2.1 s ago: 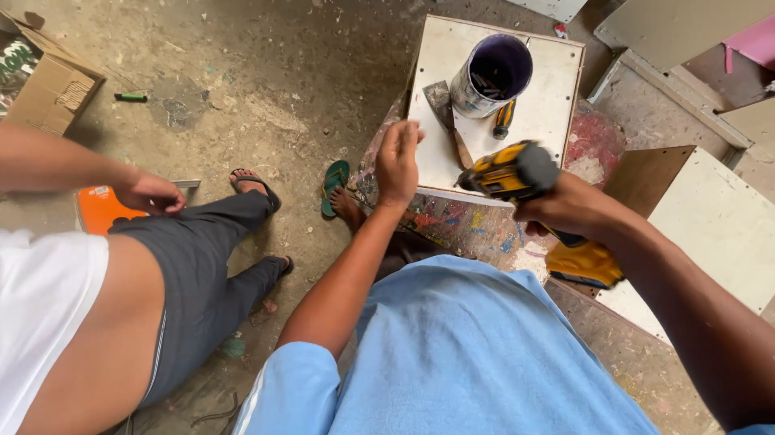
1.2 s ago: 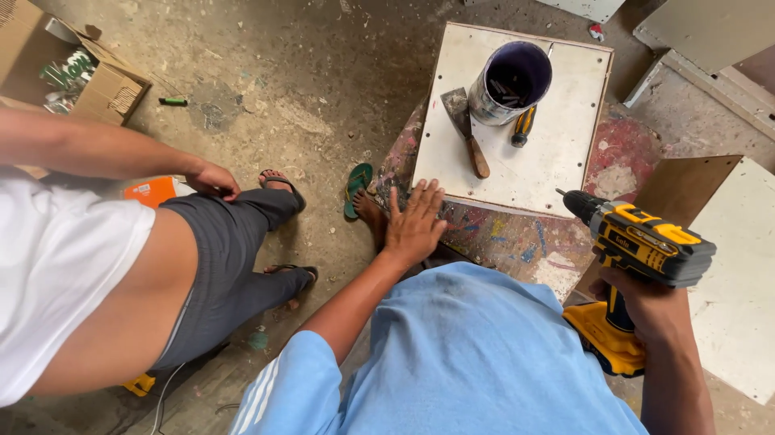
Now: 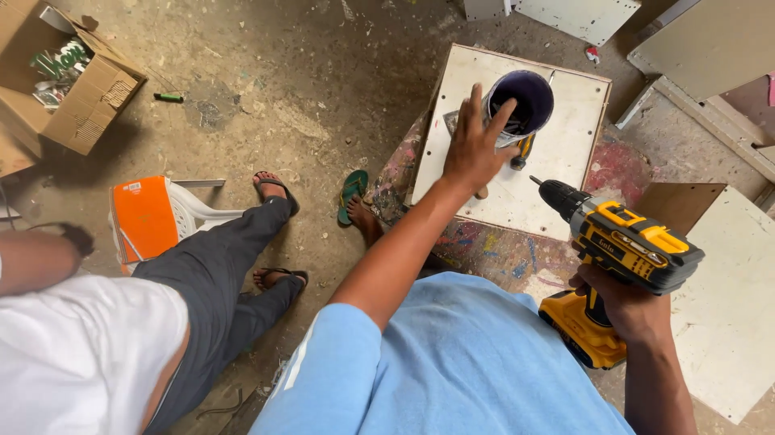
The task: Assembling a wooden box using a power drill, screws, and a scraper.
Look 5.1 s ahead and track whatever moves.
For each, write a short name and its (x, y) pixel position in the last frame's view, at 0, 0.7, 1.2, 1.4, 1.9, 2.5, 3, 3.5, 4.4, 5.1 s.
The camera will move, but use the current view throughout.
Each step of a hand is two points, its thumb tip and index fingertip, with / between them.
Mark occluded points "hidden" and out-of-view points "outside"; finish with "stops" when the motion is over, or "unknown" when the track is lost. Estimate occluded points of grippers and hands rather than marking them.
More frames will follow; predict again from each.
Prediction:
yellow and black cordless drill: (618, 254) (702, 325) (542, 194) (496, 150) (468, 132) (457, 129) (451, 131) (445, 126) (438, 127) (436, 125)
paint can with purple inside: (518, 106) (591, 167) (604, 162) stops
left hand: (517, 149)/(505, 109) (564, 198)/(570, 172) (410, 169)/(411, 162) (411, 126)/(419, 116) (455, 107)/(467, 103) (443, 106)/(455, 104) (433, 106)/(440, 102) (427, 96)/(438, 99) (419, 93)/(432, 98) (415, 88)/(429, 94)
right hand: (584, 267)/(589, 246) (659, 332)/(677, 313) (514, 215)/(526, 220) (467, 174)/(485, 175) (449, 161)/(464, 157) (449, 157)/(459, 160) (461, 164)/(459, 161) (459, 161)/(462, 163) (455, 159)/(453, 158) (458, 156)/(452, 156)

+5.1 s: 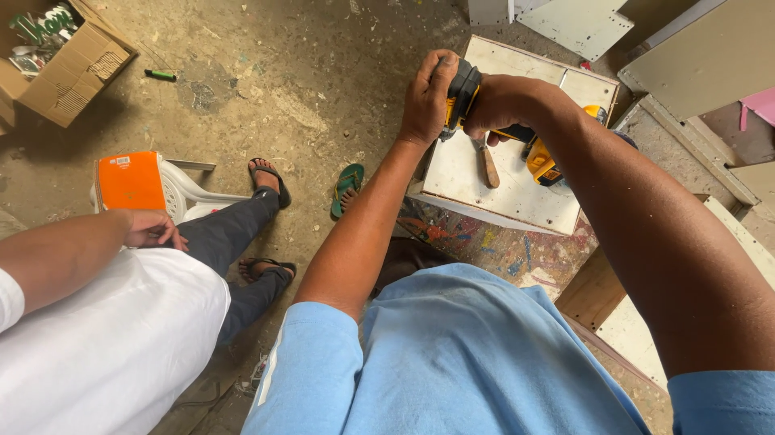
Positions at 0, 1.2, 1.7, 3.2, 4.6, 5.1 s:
yellow and black cordless drill: (463, 99) (463, 99) (463, 99) (570, 154) (493, 167) (489, 179)
wooden-handled scraper: (487, 160) (487, 160) (487, 160) (487, 160) (411, 140) (453, 143)
left hand: (448, 58)/(458, 68) (451, 61)/(462, 69) (450, 61)/(461, 69) (447, 144)/(447, 143) (399, 163)/(406, 165) (436, 163)/(438, 165)
right hand: (481, 132)/(474, 133) (483, 136)/(477, 134) (484, 138)/(478, 135) (553, 186)/(561, 177) (487, 195)/(500, 154) (469, 122)/(469, 119)

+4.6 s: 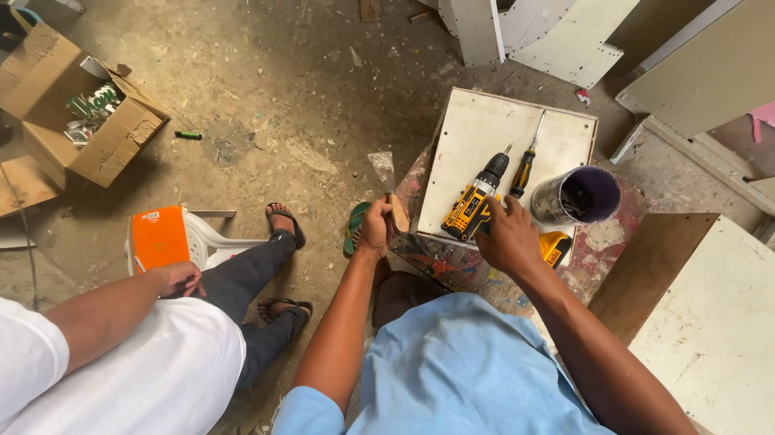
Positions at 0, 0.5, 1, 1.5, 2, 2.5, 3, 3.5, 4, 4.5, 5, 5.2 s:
yellow and black cordless drill: (480, 208) (477, 219) (489, 217) (480, 215) (529, 181) (521, 180) stops
paint can with purple inside: (576, 197) (576, 197) (576, 197) (579, 196) (694, 123) (589, 125) stops
wooden-handled scraper: (391, 193) (429, 194) (536, 218) (618, 221) (741, 156) (626, 171) (478, 198) (428, 196) (414, 155) (425, 194) (439, 198) (421, 205)
left hand: (393, 208)/(399, 210) (426, 207)/(428, 208) (483, 240)/(456, 203) (474, 225)/(445, 194) (526, 196)/(488, 178) (510, 177)/(476, 182) (408, 170)/(423, 185) (443, 142)/(442, 166) (443, 158)/(457, 176) stops
right hand: (475, 234)/(485, 195) (451, 169)/(452, 165) (534, 197)/(534, 197) (601, 217)/(610, 205) (717, 139)/(741, 135) (610, 121)/(621, 134) (472, 179)/(476, 181) (432, 180)/(438, 189) (442, 184)/(440, 178) (436, 182)/(434, 190) stops

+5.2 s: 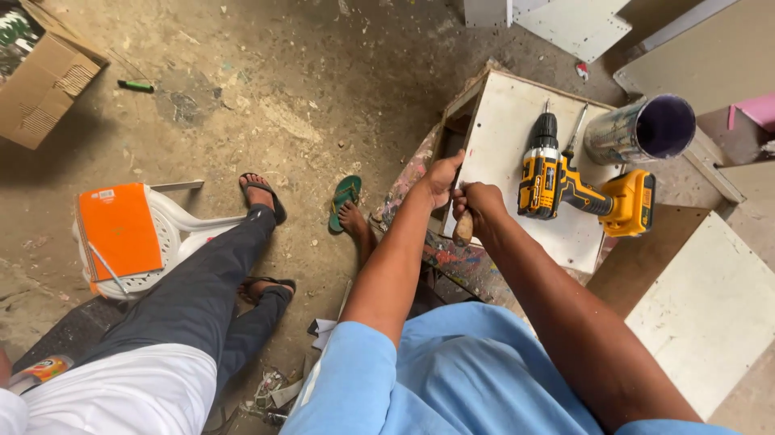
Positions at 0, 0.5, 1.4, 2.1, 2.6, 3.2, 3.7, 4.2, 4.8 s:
wooden-handled scraper: (464, 220) (508, 179) (470, 175) (516, 198) (467, 181) (469, 179) (488, 230) (474, 225) (493, 208)
left hand: (464, 146)/(477, 170) (459, 151)/(469, 173) (464, 147)/(474, 168) (472, 175)/(460, 176) (456, 163)/(462, 181) (459, 168)/(466, 182) (462, 165)/(468, 178) (459, 169)/(464, 180) (459, 169)/(462, 174)
right hand: (464, 187)/(461, 191) (488, 186)/(469, 177) (481, 191)/(470, 184) (498, 157)/(500, 161) (476, 181)/(469, 179) (485, 191)/(476, 186) (478, 192)/(476, 199) (468, 190)/(463, 197) (471, 189)/(471, 191)

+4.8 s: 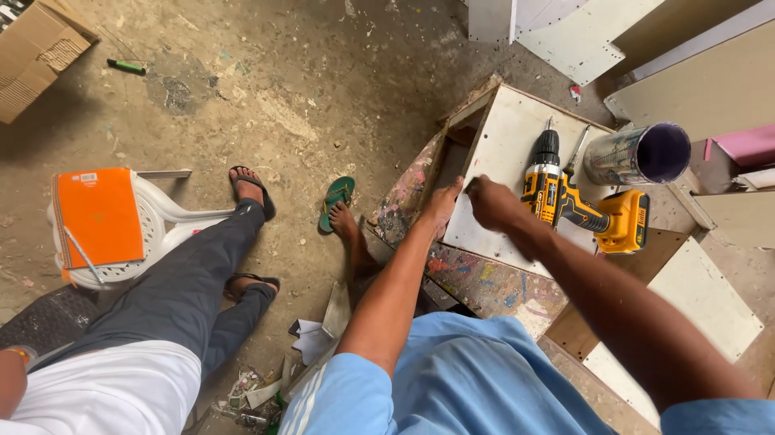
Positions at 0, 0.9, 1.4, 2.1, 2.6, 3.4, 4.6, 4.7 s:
yellow and black cordless drill: (564, 203) (564, 203) (564, 203) (592, 200) (611, 265) (597, 260) (542, 183) (533, 179)
wooden-handled scraper: (494, 215) (520, 261) (512, 256) stops
small dark screw: hidden hidden hidden hidden (483, 203) (481, 204) (470, 181) hidden
left hand: (462, 175)/(463, 179) (466, 183)/(455, 191) (411, 221)/(404, 216) (440, 202)/(437, 200) (474, 197)/(477, 193) (473, 200)/(476, 196) (472, 187)/(474, 181) (478, 170)/(484, 172)
right hand: (473, 196)/(472, 197) (494, 234)/(494, 228) (512, 245)/(520, 211) (585, 234)/(608, 203) (603, 288)/(594, 301) (589, 281)/(578, 287) (540, 222)/(552, 208) (537, 222)/(550, 202)

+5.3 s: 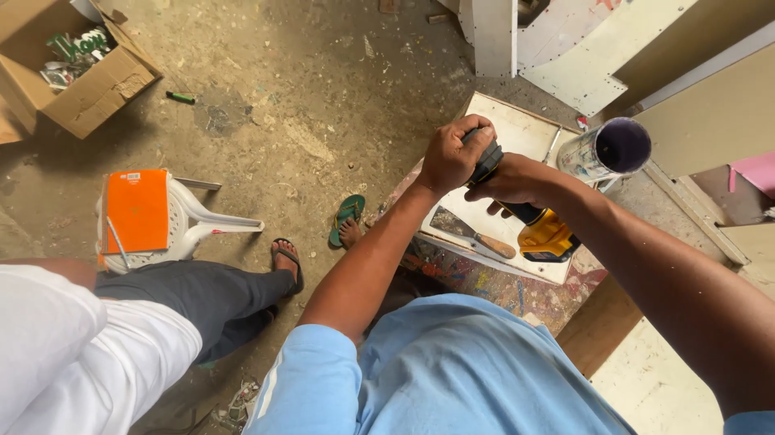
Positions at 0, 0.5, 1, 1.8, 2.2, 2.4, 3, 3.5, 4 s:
yellow and black cordless drill: (490, 169) (482, 168) (482, 166) (474, 165) (475, 167) (474, 167) (474, 166) (478, 169) (470, 169)
left hand: (492, 125)/(497, 132) (421, 173)/(430, 179) (432, 174)/(443, 200) (436, 182)/(443, 206) (436, 181)/(446, 206) (437, 180)/(445, 203) stops
right hand: (467, 195)/(476, 184) (482, 203)/(480, 190) stops

